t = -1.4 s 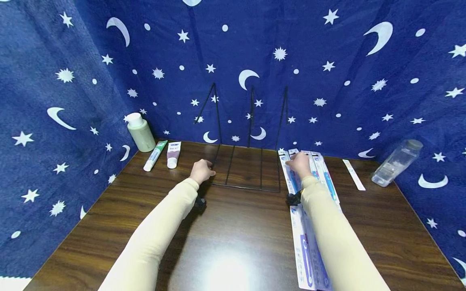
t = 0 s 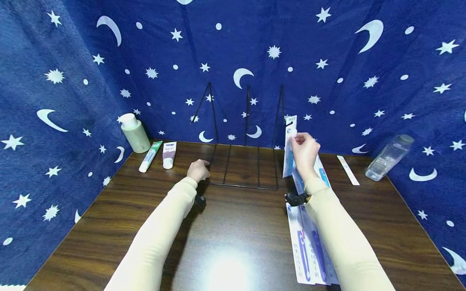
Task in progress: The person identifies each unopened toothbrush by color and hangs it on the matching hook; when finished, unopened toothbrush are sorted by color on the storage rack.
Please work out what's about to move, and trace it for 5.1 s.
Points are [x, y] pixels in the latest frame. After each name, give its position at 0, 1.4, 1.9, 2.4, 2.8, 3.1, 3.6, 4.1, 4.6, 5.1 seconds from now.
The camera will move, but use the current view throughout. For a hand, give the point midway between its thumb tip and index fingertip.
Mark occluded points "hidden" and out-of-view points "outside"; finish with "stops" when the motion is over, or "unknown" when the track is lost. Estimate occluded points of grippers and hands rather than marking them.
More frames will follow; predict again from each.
packaged blue toothbrush: [289, 147] [276, 146] [270, 131] [272, 119] [274, 117] stops
right hand: [295, 135] [283, 137] [279, 123] [279, 112] [280, 111] [288, 117] [304, 140] [299, 158] [296, 161] [295, 159]

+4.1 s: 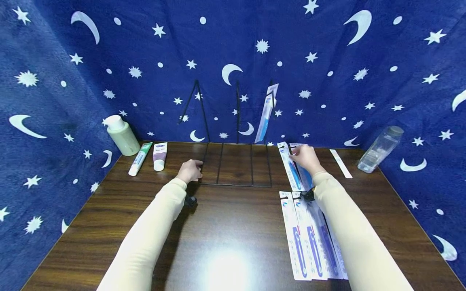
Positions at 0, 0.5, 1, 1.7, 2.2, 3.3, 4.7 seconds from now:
packaged blue toothbrush: [291, 167] [288, 165] [287, 164] [293, 153] [287, 130] [267, 146] [264, 119]
right hand: [292, 154] [289, 158] [287, 156] [297, 138] [297, 124] [274, 137] [272, 106]

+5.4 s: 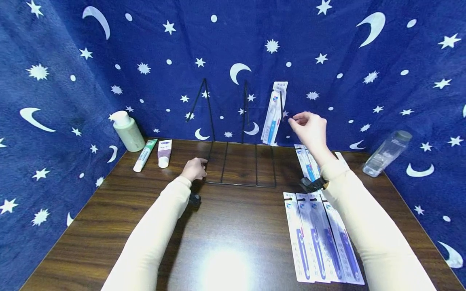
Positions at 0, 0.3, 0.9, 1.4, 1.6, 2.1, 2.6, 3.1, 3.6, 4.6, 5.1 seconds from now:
packaged blue toothbrush: [307, 166] [307, 166] [307, 166] [307, 167] [306, 167] [305, 166] [310, 153] [316, 142] [303, 140] [276, 140] [273, 129]
right hand: [293, 117] [310, 125] [316, 151] [308, 157] [306, 157] [309, 157] [315, 139] [326, 133] [312, 131] [284, 135] [281, 120]

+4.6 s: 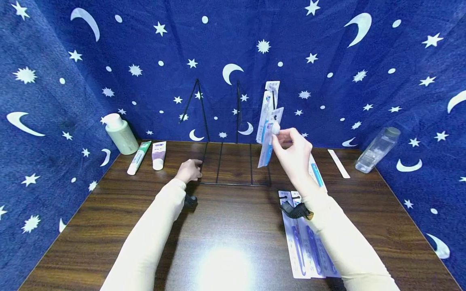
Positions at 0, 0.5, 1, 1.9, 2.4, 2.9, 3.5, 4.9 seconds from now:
packaged blue toothbrush: [269, 139] [266, 128] [267, 120] stops
packaged blue toothbrush: [316, 172] [316, 172] [316, 172] [316, 172] [316, 172] [312, 165] [309, 164] [306, 133]
right hand: [276, 134] [273, 119] [273, 113] [300, 132] [317, 151] [313, 156] [311, 156] [316, 127]

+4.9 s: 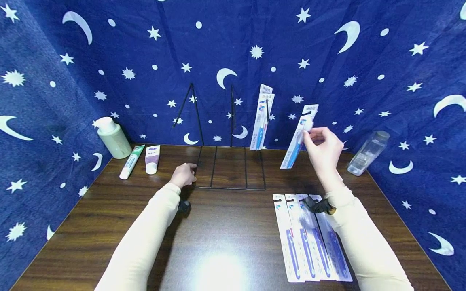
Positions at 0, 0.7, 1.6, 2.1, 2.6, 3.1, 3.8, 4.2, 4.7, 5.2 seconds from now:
packaged blue toothbrush: [299, 137] [264, 148] [259, 130] [257, 123] stops
packaged purple toothbrush: [288, 237] [288, 237] [288, 237] [288, 237] [288, 237] [288, 237] [288, 237] [288, 237] [286, 224] [270, 193]
right hand: [310, 131] [272, 143] [267, 126] [266, 120] [270, 141] [276, 177] [287, 217] [285, 217] [285, 204] [274, 188]

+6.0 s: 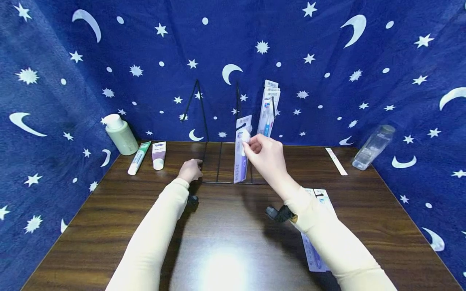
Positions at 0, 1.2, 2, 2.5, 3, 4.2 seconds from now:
packaged purple toothbrush: [242, 150] [238, 119] stops
packaged purple toothbrush: [309, 240] [309, 240] [309, 240] [309, 240] [307, 228] [303, 202]
right hand: [245, 145] [241, 115] [261, 147] [296, 184] [306, 210] [306, 184]

